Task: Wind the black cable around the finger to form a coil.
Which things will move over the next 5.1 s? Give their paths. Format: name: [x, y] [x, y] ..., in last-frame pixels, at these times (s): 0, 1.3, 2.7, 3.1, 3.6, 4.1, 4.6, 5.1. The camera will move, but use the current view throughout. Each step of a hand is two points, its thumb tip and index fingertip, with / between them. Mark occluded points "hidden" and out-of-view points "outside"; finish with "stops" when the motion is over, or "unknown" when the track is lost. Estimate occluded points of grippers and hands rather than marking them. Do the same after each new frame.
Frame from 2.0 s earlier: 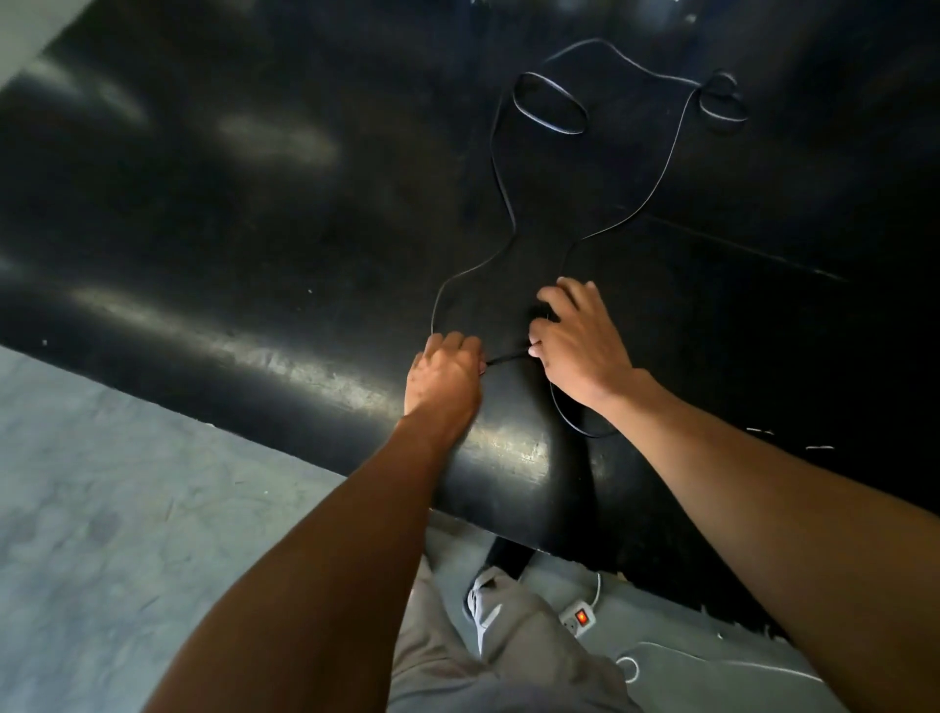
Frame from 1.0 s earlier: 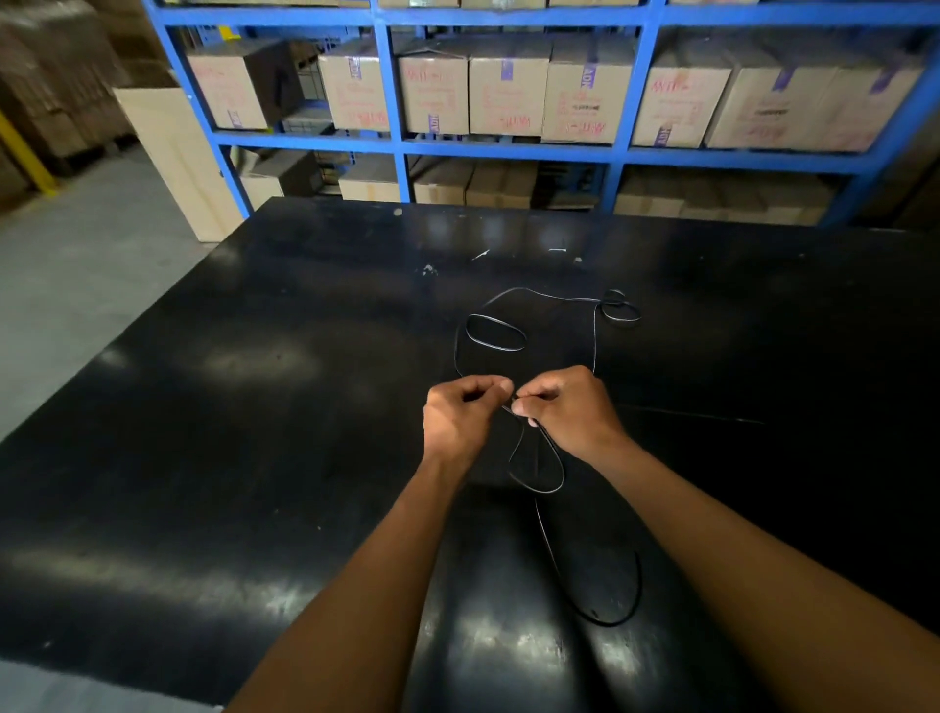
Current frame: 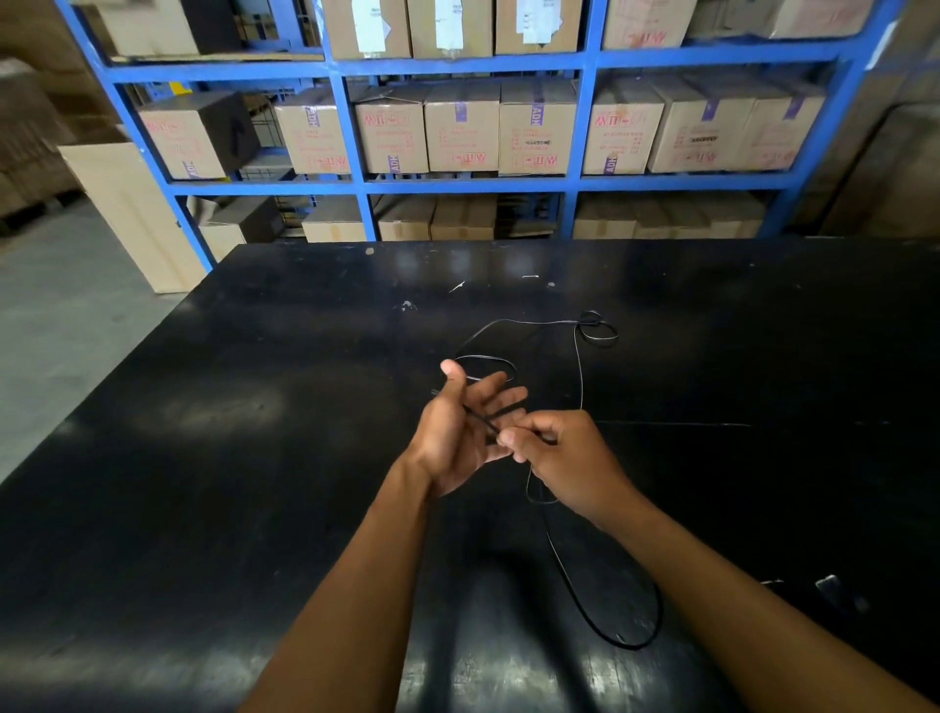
black cable: [507, 431] [510, 468] [432, 428] [456, 472] [482, 469] [422, 393] [451, 418] [485, 452]
left hand: [451, 359]/[506, 380] [409, 350]/[491, 352] [330, 334]/[410, 329] [380, 397]/[461, 397] [421, 386]/[497, 400] [339, 329]/[399, 329] [386, 340]/[468, 348] [427, 370]/[493, 387]
right hand: [504, 431]/[500, 449] [541, 471]/[538, 478] [468, 544]/[472, 569] [471, 373]/[484, 377] [476, 339]/[494, 337] [479, 462]/[486, 491] [496, 422]/[493, 430] [496, 295]/[506, 292]

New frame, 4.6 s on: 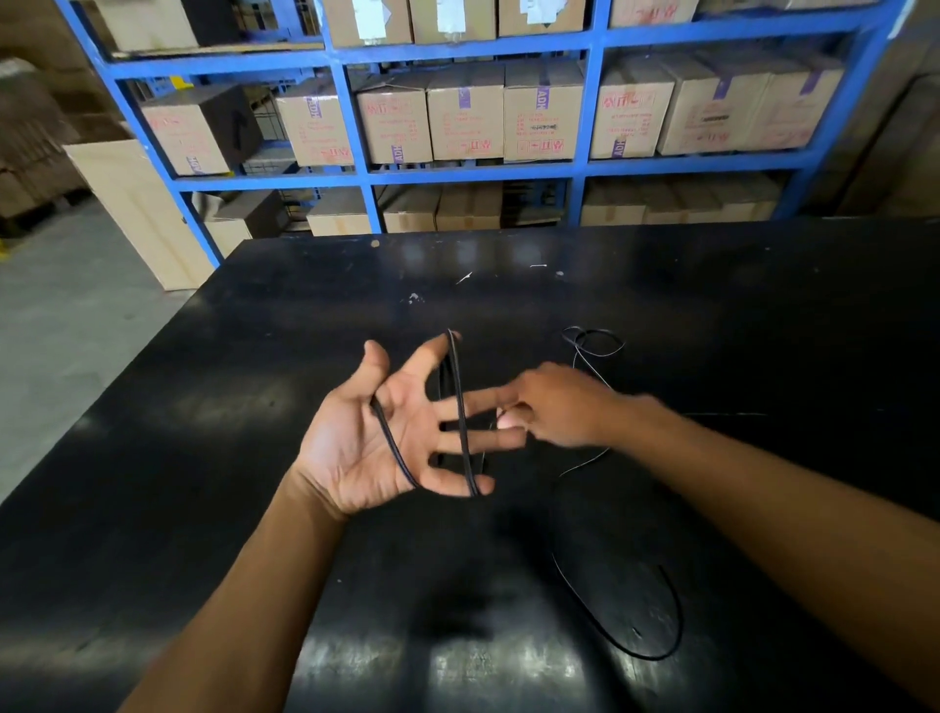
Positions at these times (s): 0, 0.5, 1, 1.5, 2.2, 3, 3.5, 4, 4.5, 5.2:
black cable: [461, 415] [496, 448] [449, 353] [447, 352] [483, 447] [427, 348] [477, 392] [486, 444] [424, 348] [446, 359]
left hand: [394, 338]/[478, 344] [437, 367]/[504, 383] [372, 295]/[430, 300] [372, 274]/[447, 280] [433, 359]/[495, 380] [356, 276]/[426, 281] [415, 294]/[514, 320] [439, 353]/[511, 378] [349, 285]/[414, 297] [388, 269]/[488, 292]
right hand: [507, 418]/[504, 426] [505, 288]/[516, 285] [497, 398]/[505, 427] [494, 449]/[484, 473] [506, 280]/[521, 284] [464, 475]/[460, 504] [516, 363]/[512, 377] [508, 300]/[535, 310] [475, 403]/[478, 412] [504, 387]/[493, 394]

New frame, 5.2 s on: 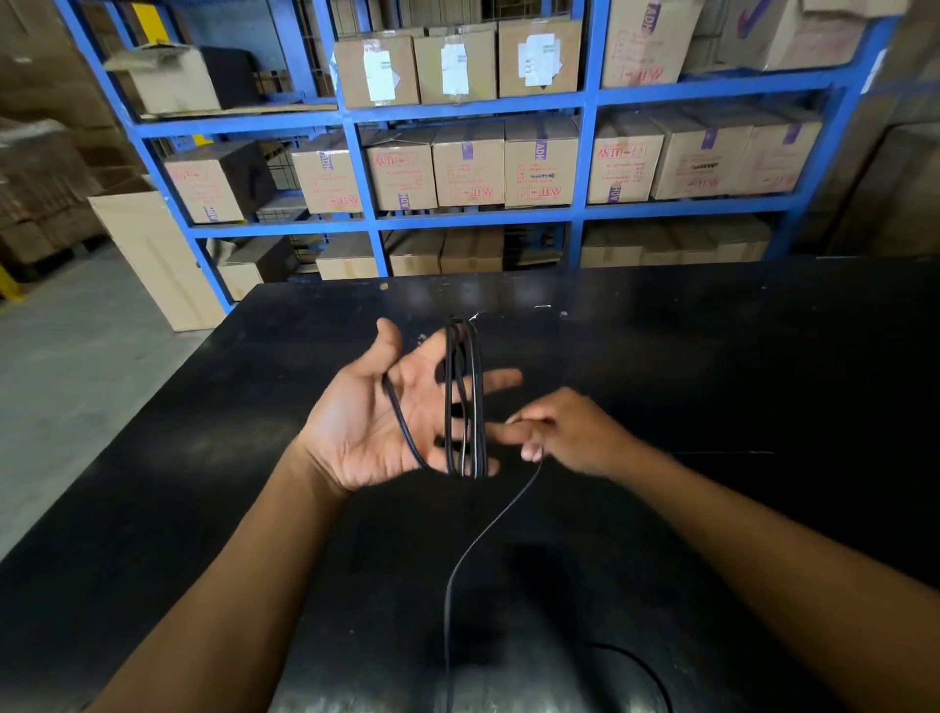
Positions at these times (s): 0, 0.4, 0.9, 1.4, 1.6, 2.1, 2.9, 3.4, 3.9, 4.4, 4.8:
black cable: [464, 403] [497, 470] [438, 397] [460, 411] [494, 461] [494, 468] [473, 396] [521, 469] [513, 456] [493, 377] [501, 366]
left hand: [413, 321]/[506, 341] [457, 380]/[542, 411] [382, 337]/[454, 350] [406, 328]/[502, 352] [442, 363]/[542, 397] [455, 380]/[536, 414] [417, 323]/[509, 341] [479, 373]/[571, 404] [472, 374]/[542, 403] [429, 321]/[492, 326] [426, 315]/[497, 316]
right hand: [519, 429]/[508, 435] [517, 340]/[521, 341] [469, 437]/[473, 465] [497, 467]/[492, 483] [507, 391]/[509, 398] [516, 331]/[519, 329] [492, 539]/[501, 561] [541, 359]/[544, 358] [558, 323]/[559, 310] [541, 423]/[535, 425] [539, 430]/[536, 426]

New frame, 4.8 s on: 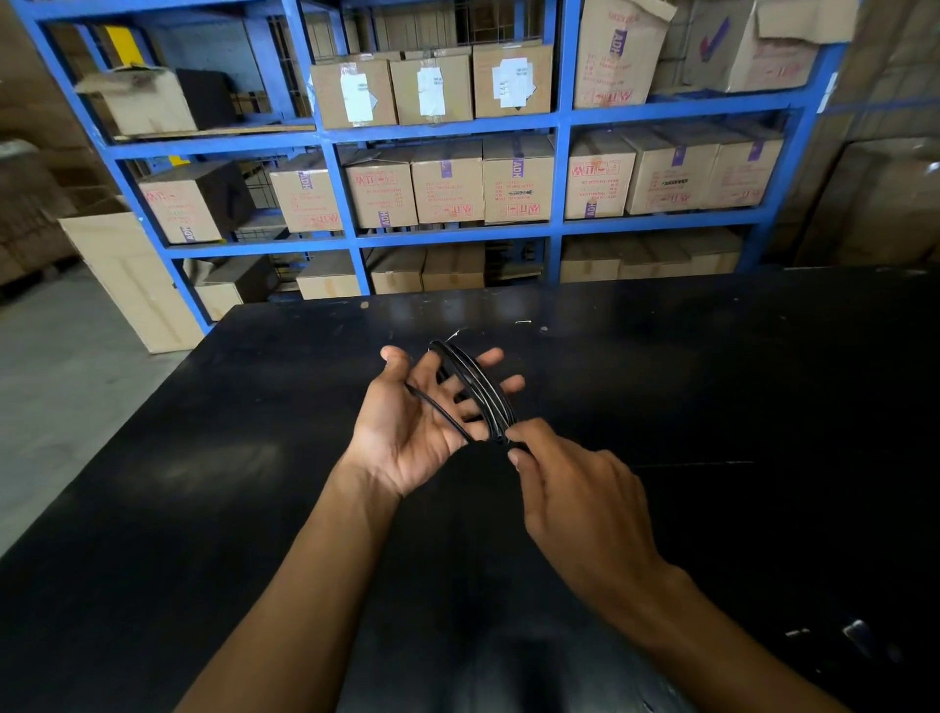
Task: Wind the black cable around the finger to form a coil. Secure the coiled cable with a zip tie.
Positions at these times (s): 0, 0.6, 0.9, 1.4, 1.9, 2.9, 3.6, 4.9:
black cable: [476, 391] [479, 405] [490, 405] [506, 415] [528, 482] [560, 525] [639, 547] [747, 611]
left hand: [400, 341]/[472, 339] [414, 352]/[446, 385] [428, 352]/[454, 391] [416, 343]/[484, 388] [520, 412]/[518, 439] [542, 438]/[559, 423] [617, 459]/[635, 483] [710, 531]/[723, 550]
right hand: [515, 455]/[511, 451] [518, 470]/[512, 454] [523, 457]/[518, 455] [532, 464]/[531, 464] [604, 429]/[612, 415] [579, 458]/[579, 452] [664, 491]/[669, 490] [843, 680]/[813, 647]

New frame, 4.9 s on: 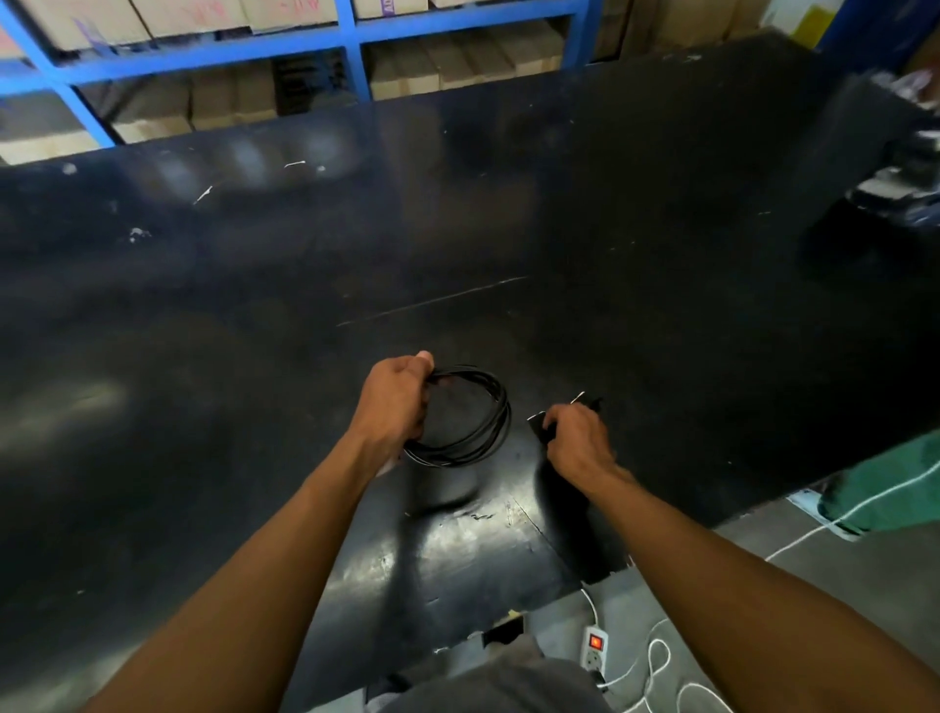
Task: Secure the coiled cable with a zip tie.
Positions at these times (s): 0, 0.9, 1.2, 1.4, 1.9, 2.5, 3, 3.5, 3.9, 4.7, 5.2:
black cable: [458, 416] [384, 307] [345, 301] [347, 293] [349, 276] [345, 293] [360, 307] [372, 320] [381, 304] [392, 346] [417, 358]
black zip tie: [540, 425] [378, 320] [347, 258] [342, 219] [347, 199] [340, 221] [372, 249] [372, 260] [406, 262] [429, 329] [463, 366]
left hand: [425, 354]/[438, 369] [342, 241]/[341, 273] [313, 218]/[312, 258] [314, 208]/[315, 245] [319, 183]/[312, 229] [332, 215]/[324, 248] [357, 235]/[345, 262] [354, 226]/[352, 256] [308, 201]/[343, 267] [356, 247]/[361, 276] [402, 280]/[419, 281]
right hand: [560, 441]/[545, 423] [405, 332]/[400, 320] [376, 286]/[376, 277] [375, 256]/[376, 252] [377, 240]/[381, 230] [373, 233]/[363, 222] [387, 254]/[382, 228] [391, 243]/[383, 250] [415, 234]/[399, 251] [409, 289]/[407, 254] [447, 286]/[444, 283]

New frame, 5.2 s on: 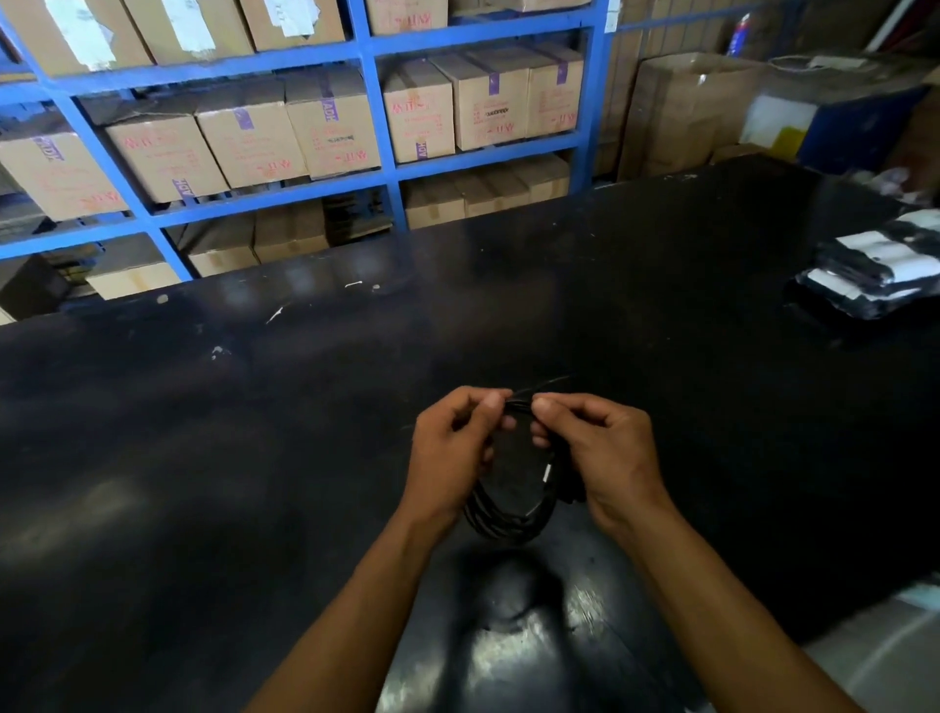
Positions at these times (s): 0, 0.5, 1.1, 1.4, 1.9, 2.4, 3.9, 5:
black cable: [513, 470] [535, 482] [547, 482] [520, 458] [500, 457] [509, 467] [494, 473] [471, 467]
black zip tie: [560, 478] [570, 498] [587, 495] [561, 469] [542, 468] hidden [530, 496] [521, 473]
black zip tie: hidden hidden [628, 492] [592, 400] [526, 401] [509, 398] [506, 398] [467, 390]
left hand: [495, 398]/[512, 400] [524, 413]/[526, 432] [539, 419]/[541, 434] [506, 391]/[507, 407] [491, 377]/[491, 398] [497, 379]/[499, 399] [496, 405]/[495, 415] [444, 397]/[448, 407]
right hand: [534, 402]/[534, 401] [602, 433]/[593, 437] [620, 497]/[631, 499] [593, 394]/[599, 404] [524, 423]/[509, 410] [523, 409]/[523, 405] [516, 396]/[519, 391] [486, 350]/[481, 394]

